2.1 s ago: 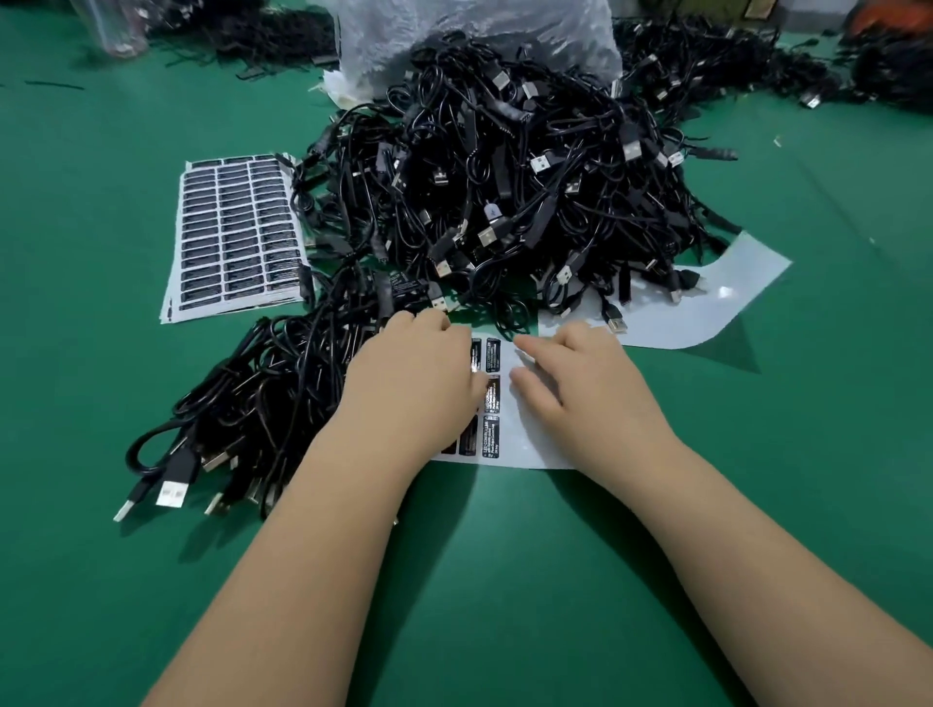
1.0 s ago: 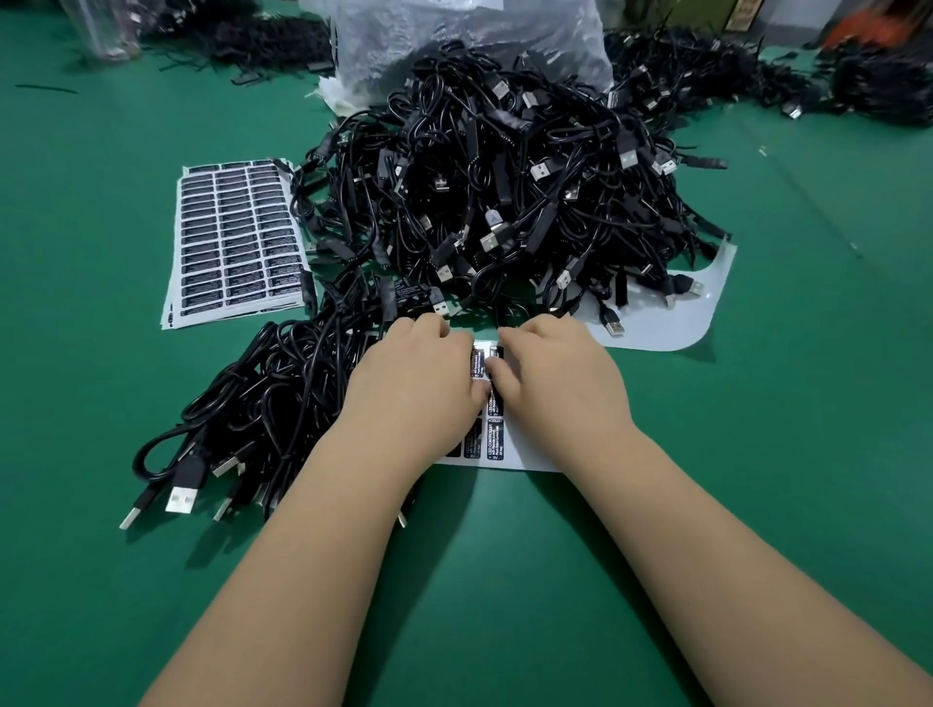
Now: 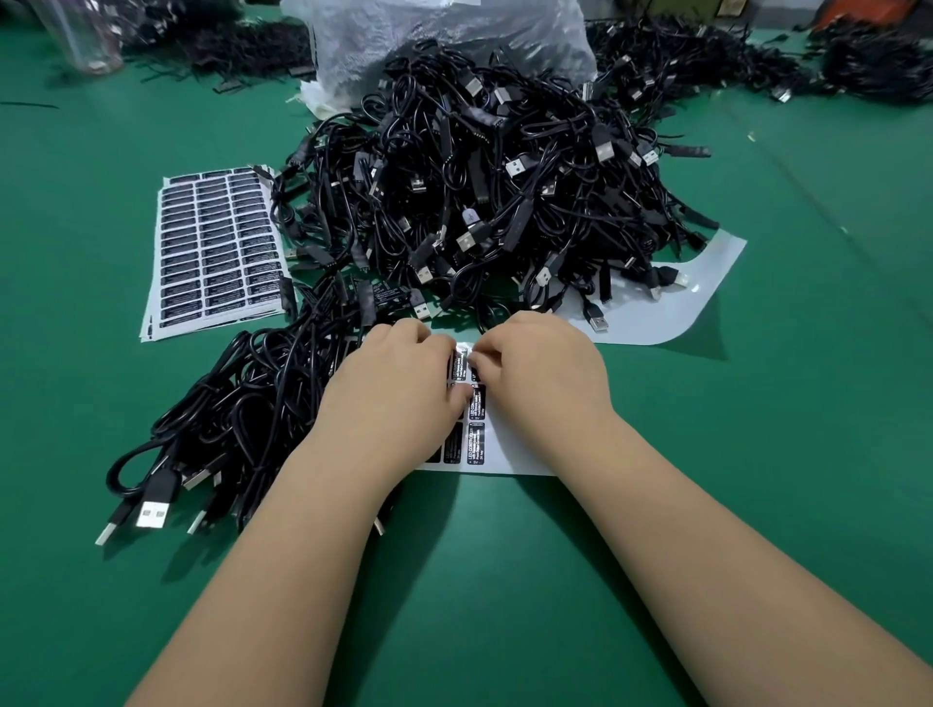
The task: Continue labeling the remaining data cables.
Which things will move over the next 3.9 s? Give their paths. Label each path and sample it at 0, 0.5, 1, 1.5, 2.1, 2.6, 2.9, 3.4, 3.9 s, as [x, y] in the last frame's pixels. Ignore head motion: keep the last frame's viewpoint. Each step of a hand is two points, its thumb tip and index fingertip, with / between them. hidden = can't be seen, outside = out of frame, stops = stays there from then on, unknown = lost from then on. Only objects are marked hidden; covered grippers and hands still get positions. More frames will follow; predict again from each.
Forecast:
small black printed label: [475, 357] [477, 358] [481, 358] [527, 362] [559, 324] [570, 324] [579, 316] [578, 316] [570, 321]
bundled black USB cable: hidden hidden hidden hidden [515, 199] [359, 121] [463, 397] [480, 426] [431, 444]
left hand: [467, 370]/[448, 336] [470, 372]/[445, 334] [473, 372]/[446, 335] [467, 369]/[453, 335] [505, 193]/[501, 221] [282, 50]/[317, 65] [454, 257]/[488, 255] [482, 297]/[507, 305] [527, 353]/[519, 316]
right hand: [472, 339]/[475, 349] [470, 348]/[480, 339] [484, 343]/[476, 343] [541, 346]/[538, 353] [578, 310]/[567, 330] [577, 316]/[574, 335] [586, 314]/[574, 327] [584, 313]/[589, 333] [577, 318]/[574, 322]

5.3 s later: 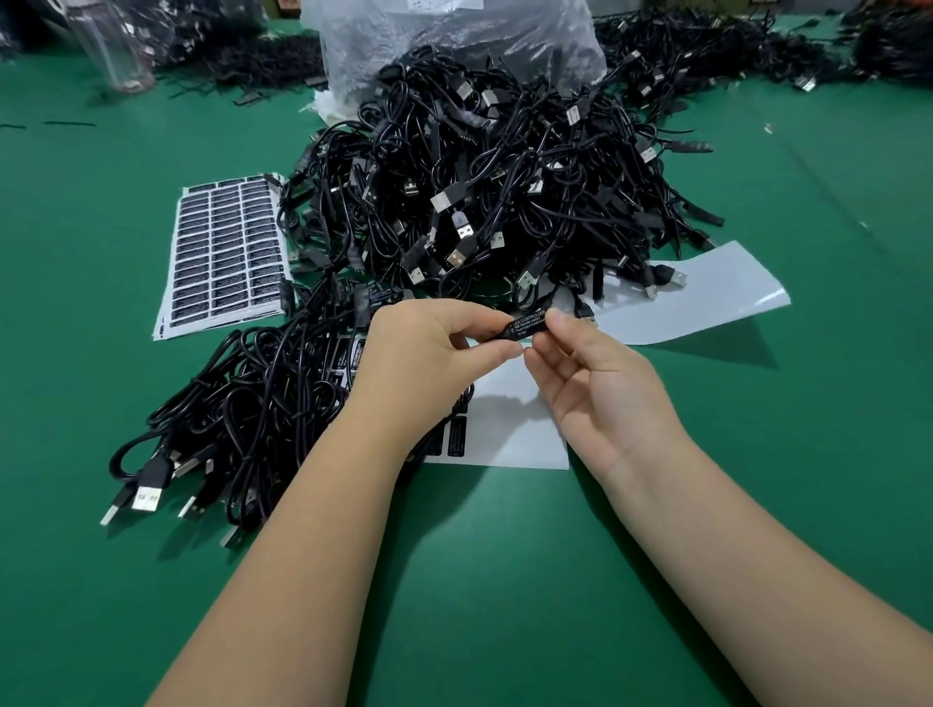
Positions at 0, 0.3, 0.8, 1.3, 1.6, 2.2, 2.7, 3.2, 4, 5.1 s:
bundled black USB cable: [455, 401] [456, 400] [462, 405] [458, 410] [457, 412] [457, 405] [462, 403] [529, 334] [530, 333] [460, 401]
left hand: [520, 341]/[518, 317] [520, 343]/[517, 317] [527, 345]/[525, 316] [533, 352]/[529, 311] [531, 349]/[528, 310] [514, 316]/[523, 337] [524, 314]/[528, 337] [515, 325]/[532, 342] [517, 321]/[534, 332] [509, 304]/[526, 315]
right hand: [541, 313]/[552, 321] [544, 315]/[555, 320] [546, 313]/[556, 322] [541, 315]/[559, 326] [540, 315]/[557, 327] [541, 317]/[554, 327] [541, 317]/[552, 323] [546, 317]/[547, 322] [545, 316]/[552, 319] [536, 312]/[537, 286]

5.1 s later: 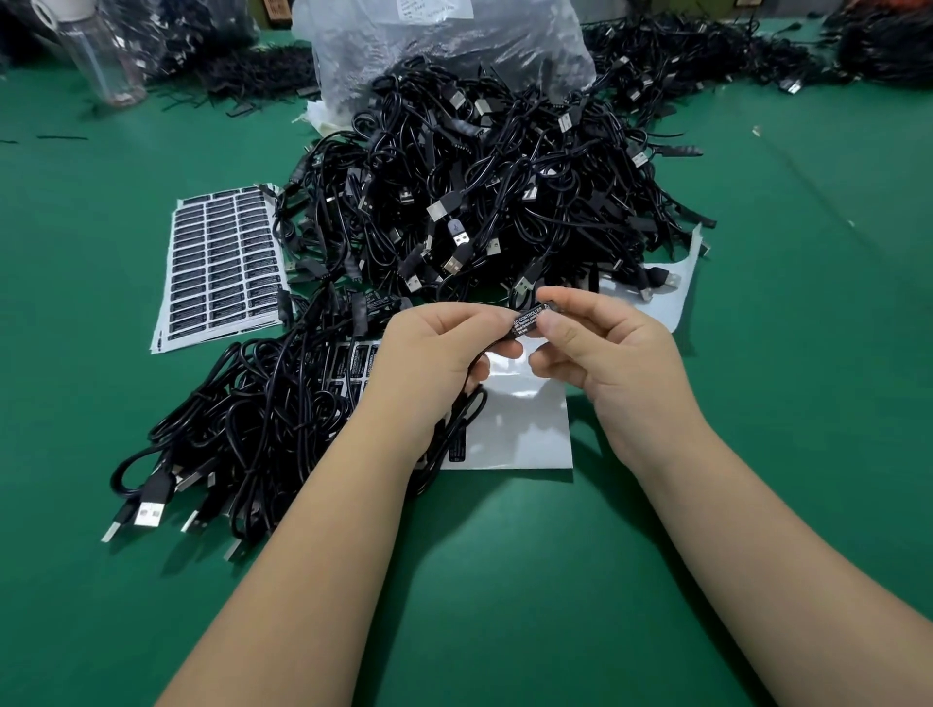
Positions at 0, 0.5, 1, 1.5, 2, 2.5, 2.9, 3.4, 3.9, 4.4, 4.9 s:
small black printed label: [528, 318] [526, 325] [540, 320] [542, 326] [538, 324] [532, 318] [531, 322] [542, 327] [549, 333] hidden hidden
bundled black USB cable: [461, 408] [465, 415] [469, 419] [510, 341] [512, 328] [527, 321] [477, 403] [532, 335] [544, 338] [499, 389] [348, 456]
left hand: [507, 311]/[524, 321] [518, 338]/[531, 306] [526, 335]/[562, 306] [519, 343]/[565, 328] [508, 335]/[532, 308] [512, 320]/[532, 306] [514, 337]/[535, 317] [526, 342]/[546, 314] [541, 341]/[557, 317] [505, 312]/[487, 371] [322, 312]/[296, 322]
right hand: [534, 319]/[534, 293] [546, 318]/[539, 299] [528, 330]/[536, 295] [530, 322]/[540, 311] [559, 315]/[538, 310] [548, 311]/[534, 302] [547, 304]/[539, 305] [552, 309]/[551, 288] [554, 307]/[543, 295] [556, 306]/[531, 301] [454, 393]/[459, 381]

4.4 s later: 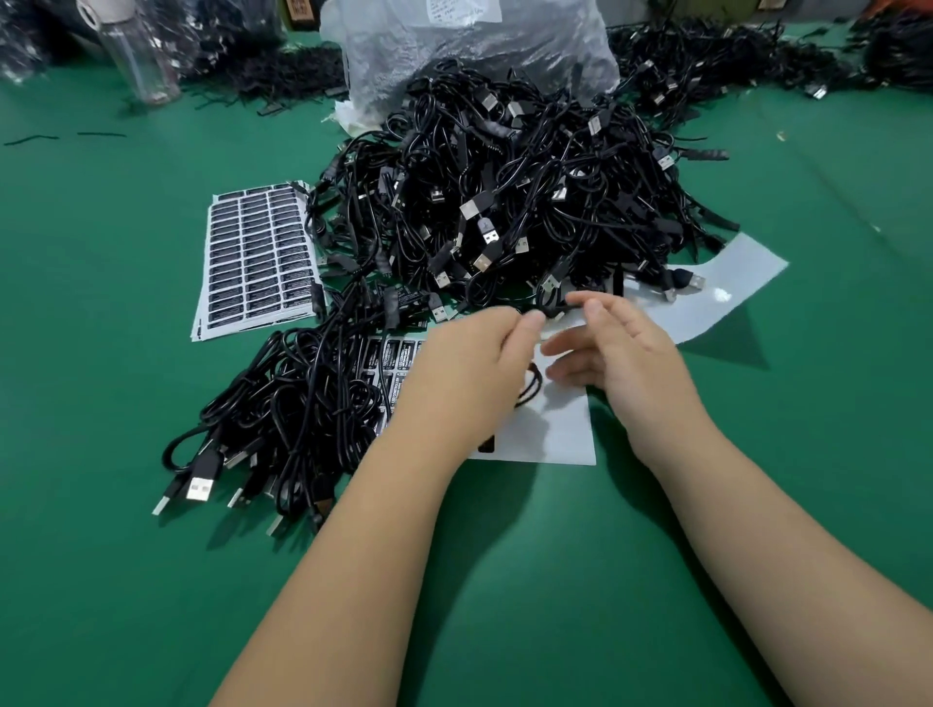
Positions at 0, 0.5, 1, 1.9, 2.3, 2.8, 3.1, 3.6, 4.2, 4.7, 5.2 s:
bundled black USB cable: [528, 382] [379, 443] [382, 471] hidden hidden hidden hidden hidden hidden hidden hidden
small black printed label: hidden [490, 392] [490, 392] [490, 392] [490, 392] [490, 392] [490, 392] [490, 392] [492, 398] [485, 388] [567, 287]
left hand: [537, 307]/[517, 365] [356, 305]/[331, 314] [422, 321]/[401, 271] [494, 403]/[481, 342] [495, 404]/[484, 345] [493, 408]/[478, 352] [493, 409]/[482, 356] [482, 401]/[468, 365] [484, 399]/[476, 361] [488, 399]/[486, 356] [468, 284]/[490, 267]
right hand: [584, 303]/[559, 299] [483, 385]/[485, 375] [486, 384]/[490, 376] [481, 374]/[480, 365] [479, 373]/[479, 371] [480, 377]/[477, 377] [483, 369]/[482, 368] [481, 373]/[490, 380] [484, 373]/[484, 375] [480, 380]/[482, 389] [564, 295]/[565, 307]

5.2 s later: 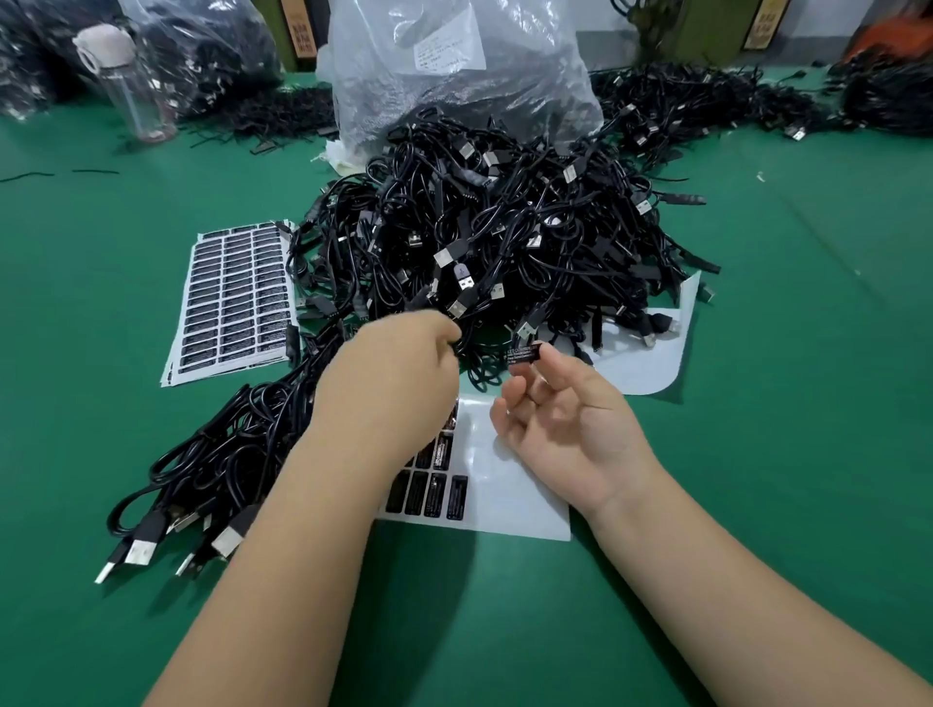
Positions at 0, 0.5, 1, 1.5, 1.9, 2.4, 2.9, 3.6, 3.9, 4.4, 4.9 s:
small black printed label: [523, 353] [547, 364] [551, 362] [511, 376] [493, 340] [515, 342] [526, 348] [521, 360] [520, 359] [523, 364] [525, 366]
bundled black USB cable: hidden [513, 210] [463, 403] [432, 489] [407, 520] [397, 524] [405, 534] [405, 536] [408, 541] [501, 371] [504, 371]
left hand: [437, 335]/[461, 316] [510, 206]/[498, 229] [455, 302]/[494, 343] [507, 353]/[493, 330] [468, 353]/[496, 345] [495, 353]/[501, 319] [502, 361]/[501, 328] [515, 366]/[509, 337] [517, 363]/[510, 336] [527, 366]/[520, 344] [528, 366]/[522, 344]
right hand: [532, 348]/[533, 362] [550, 342]/[546, 368] [583, 335]/[551, 364] [569, 337]/[518, 362] [578, 337]/[509, 332] [556, 338]/[531, 334] [545, 341]/[549, 350] [536, 344]/[547, 353] [533, 344]/[547, 352] [538, 351]/[551, 362] [538, 354]/[546, 363]

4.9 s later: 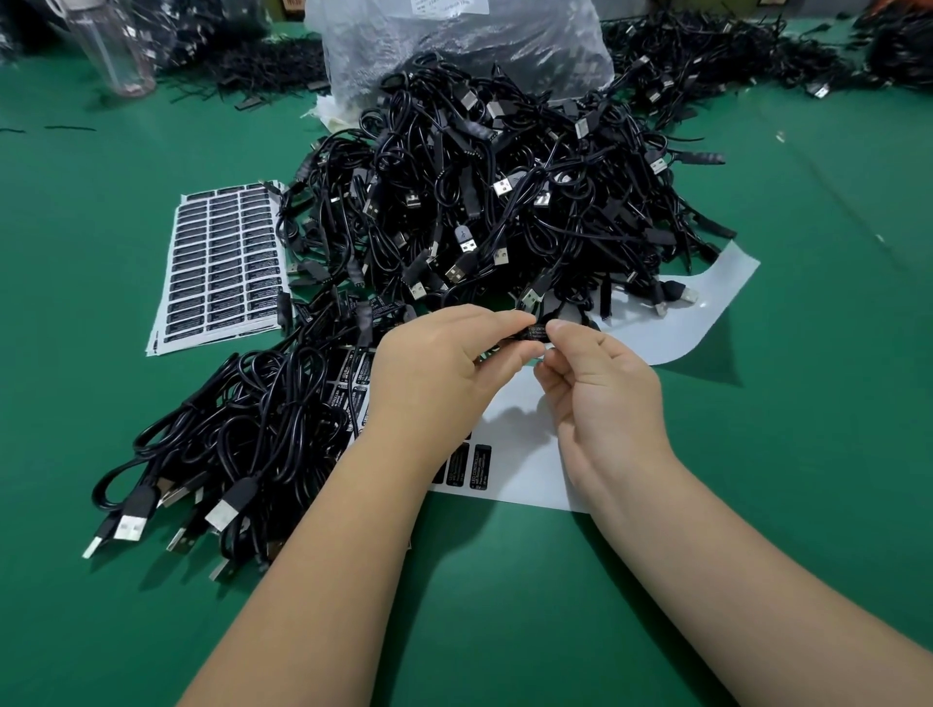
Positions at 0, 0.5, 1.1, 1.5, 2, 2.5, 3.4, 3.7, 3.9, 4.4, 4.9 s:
small black printed label: [535, 332] [536, 333] [531, 332] [537, 323] [519, 312] [540, 320] [527, 328] [530, 330] [532, 331] [532, 333] [525, 323]
bundled black USB cable: [510, 340] [410, 510] [413, 509] [413, 511] [412, 504] [416, 516] [416, 512] [415, 514] [416, 514] [417, 515] [417, 502]
left hand: [536, 334]/[529, 311] [525, 314]/[538, 342] [515, 323]/[535, 333] [509, 318]/[527, 332] [496, 300]/[513, 331] [533, 330]/[556, 317] [513, 322]/[529, 329] [517, 326]/[535, 333] [519, 326]/[537, 333] [520, 326]/[539, 334] [505, 323]/[519, 342]
right hand: [545, 322]/[554, 331] [548, 322]/[552, 323] [539, 320]/[546, 319] [573, 302]/[588, 298] [510, 325]/[525, 292] [548, 312]/[545, 302] [537, 312]/[543, 309] [539, 313]/[544, 317] [539, 313]/[544, 317] [541, 314]/[548, 320] [581, 298]/[566, 298]

